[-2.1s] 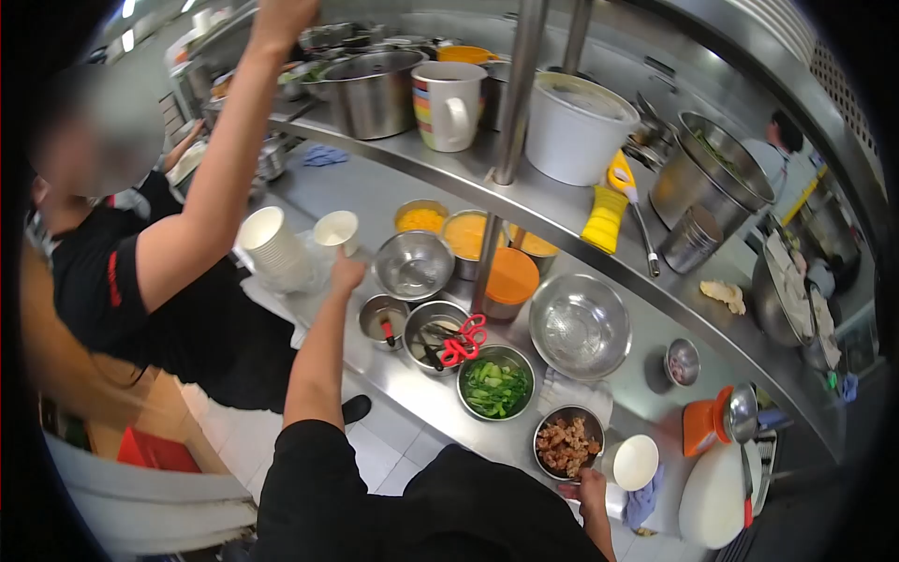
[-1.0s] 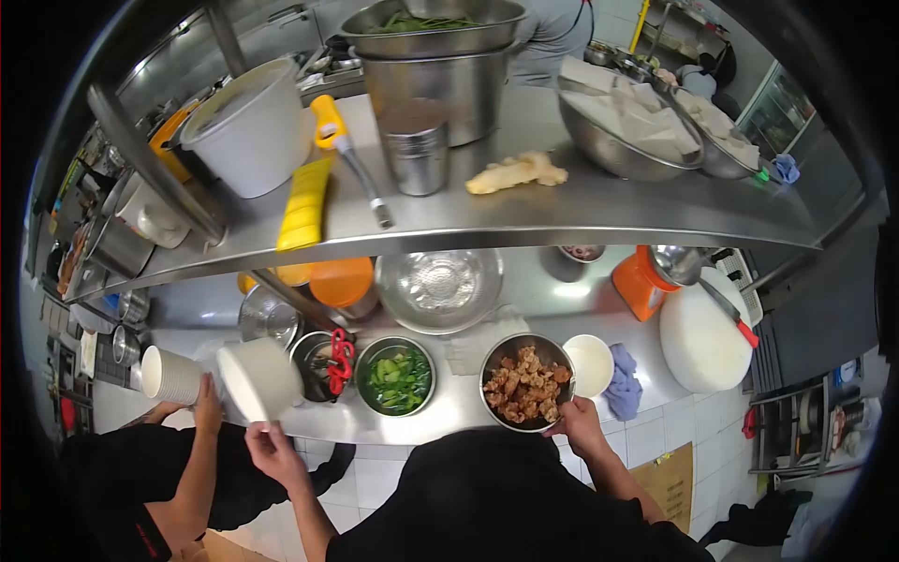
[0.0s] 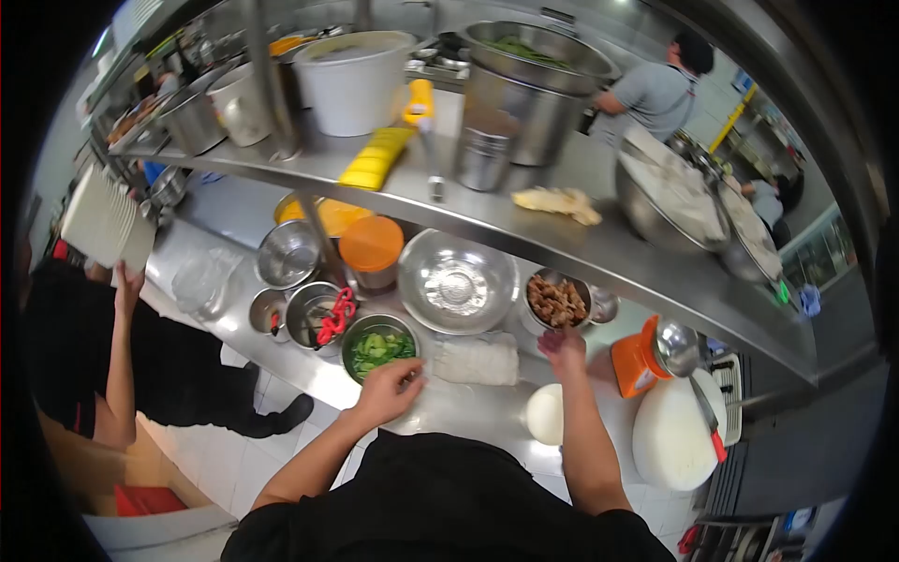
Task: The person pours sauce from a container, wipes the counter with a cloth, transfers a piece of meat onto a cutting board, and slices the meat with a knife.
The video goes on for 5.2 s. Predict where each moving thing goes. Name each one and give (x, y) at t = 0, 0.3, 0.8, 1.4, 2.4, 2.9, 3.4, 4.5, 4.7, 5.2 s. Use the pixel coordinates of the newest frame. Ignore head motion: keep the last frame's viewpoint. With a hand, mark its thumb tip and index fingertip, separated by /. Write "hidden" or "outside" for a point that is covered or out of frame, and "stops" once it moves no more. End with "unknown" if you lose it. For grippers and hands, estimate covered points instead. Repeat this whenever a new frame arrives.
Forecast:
clear plastic sauce container: (374, 271) (374, 271) (369, 270) (359, 258) (408, 365) (424, 370) (414, 377) (412, 372) (398, 376) (419, 392)
round orange lid: (371, 243) (371, 243) (375, 242) (363, 234) (428, 355) (456, 379) (449, 397) (428, 370) (401, 385) (455, 383)
left hand: (422, 379)/(422, 358) (292, 303)/(291, 294) (326, 242)/(326, 239) (324, 326)/(327, 311) (382, 327)/(439, 338) (405, 337)/(451, 338) (391, 342)/(441, 343) (393, 337)/(430, 338) (388, 332)/(432, 340) (380, 334)/(430, 344)
right hand: (563, 324)/(556, 325) (458, 326)/(461, 317) (356, 255)/(369, 212) (344, 249)/(364, 222) (420, 405)/(440, 290) (446, 431)/(452, 327) (439, 434)/(429, 322) (414, 414)/(428, 299) (425, 434)/(357, 350) (472, 438)/(402, 357)

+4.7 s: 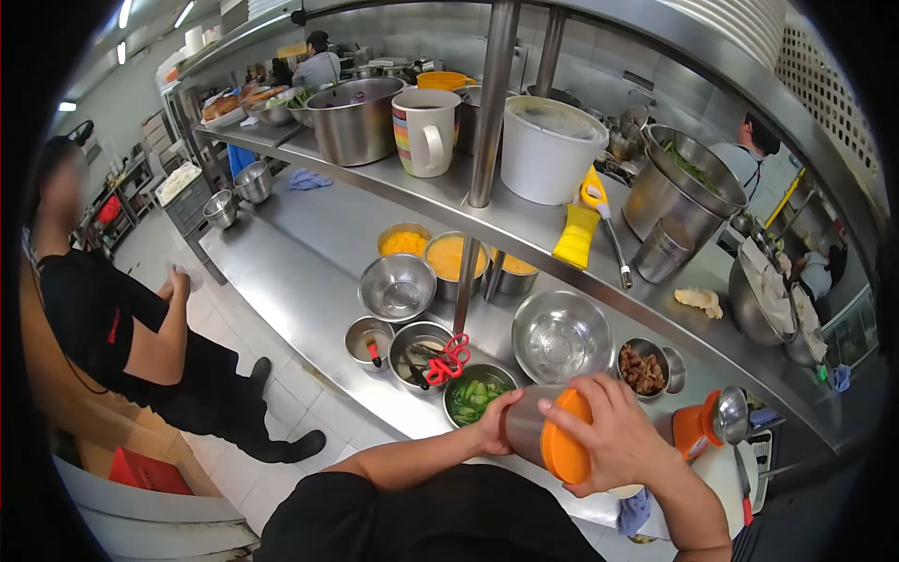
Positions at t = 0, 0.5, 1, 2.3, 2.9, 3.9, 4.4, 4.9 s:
clear plastic sauce container: (531, 426) (529, 443) (492, 412) (680, 415) (685, 407) stops
round orange lid: (566, 436) (620, 433) (556, 441) (559, 447) stops
left hand: (521, 385)/(552, 396) (514, 386)/(550, 399) (467, 369)/(505, 376) (449, 458)/(452, 452) (376, 501)/(374, 503) (390, 487)/(387, 490) (419, 479)/(404, 479) (541, 470)/(570, 438)
right hand: (572, 477)/(543, 404) (615, 479)/(601, 413) (535, 456)/(565, 410) (675, 415)/(699, 414) (674, 402)/(698, 394) stops

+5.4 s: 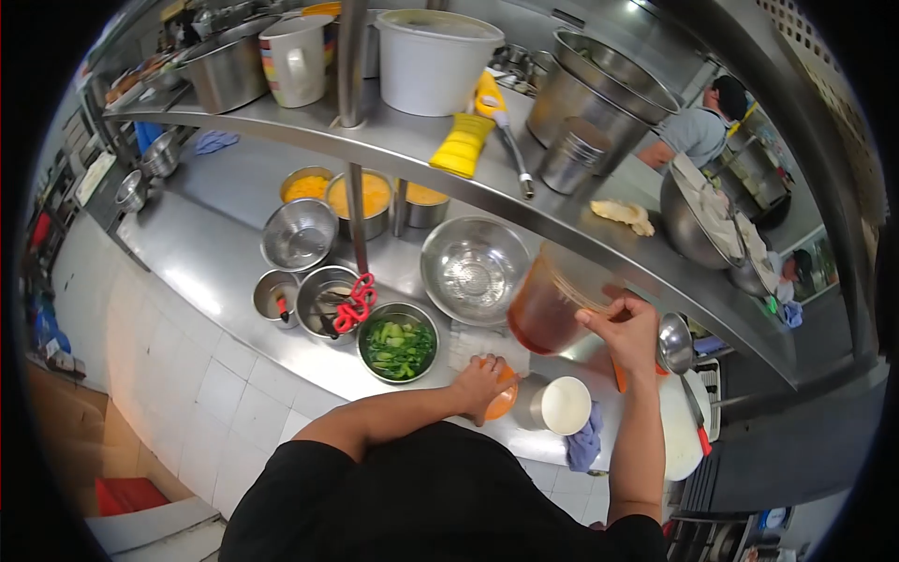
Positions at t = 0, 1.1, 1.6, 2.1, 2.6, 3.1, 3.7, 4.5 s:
clear plastic sauce container: (558, 299) (387, 249) (387, 263) stops
round orange lid: (496, 392) (342, 208) (390, 228) stops
white cloth: (487, 348) (487, 348) (487, 348) (484, 350) (466, 417) (519, 429) (382, 415) (389, 408)
blue cloth: (584, 441) (584, 441) (584, 441) (584, 441) (584, 441) (584, 441) (584, 441) (553, 430)
left hand: (476, 416)/(518, 371) (350, 227)/(322, 179) (393, 251)/(403, 200) (384, 255)/(396, 207) (343, 340)/(343, 317) (434, 483)/(444, 465) (350, 434)/(365, 440) (388, 426)/(400, 414)
right hand: (577, 309)/(601, 319) (402, 271)/(402, 250) (458, 402)/(464, 389) (473, 349)/(498, 331) (447, 440)/(459, 413) (497, 428)/(520, 411) (395, 437)/(400, 407) (523, 441)/(536, 430)

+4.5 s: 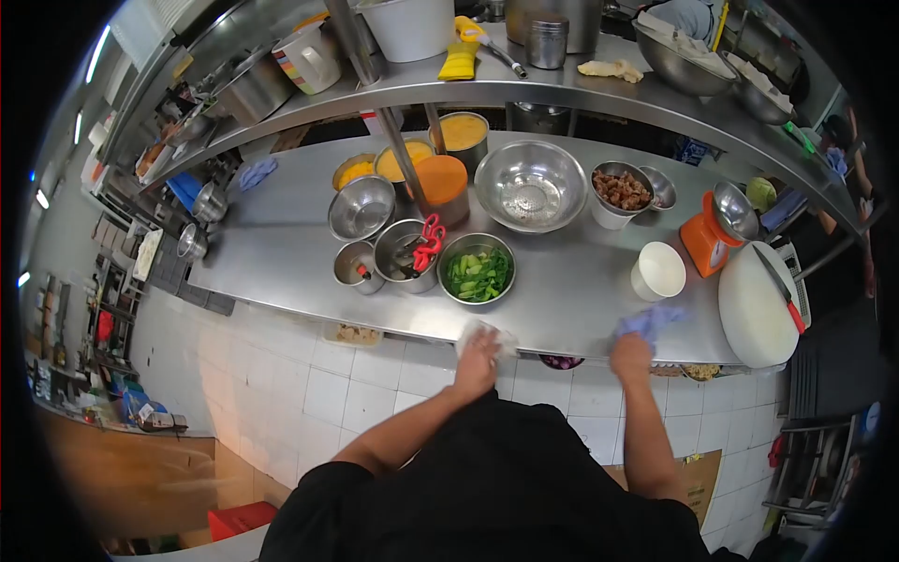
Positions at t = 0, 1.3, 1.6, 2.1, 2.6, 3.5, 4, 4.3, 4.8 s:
white cloth: (485, 341) (287, 269) stops
blue cloth: (646, 325) (575, 287) stops
left hand: (486, 354)/(494, 339) (350, 300)/(325, 313) stops
right hand: (620, 343)/(631, 330) (577, 329)/(589, 296) (578, 327)/(590, 296) (581, 326)/(593, 296) (579, 328)/(583, 294) stops

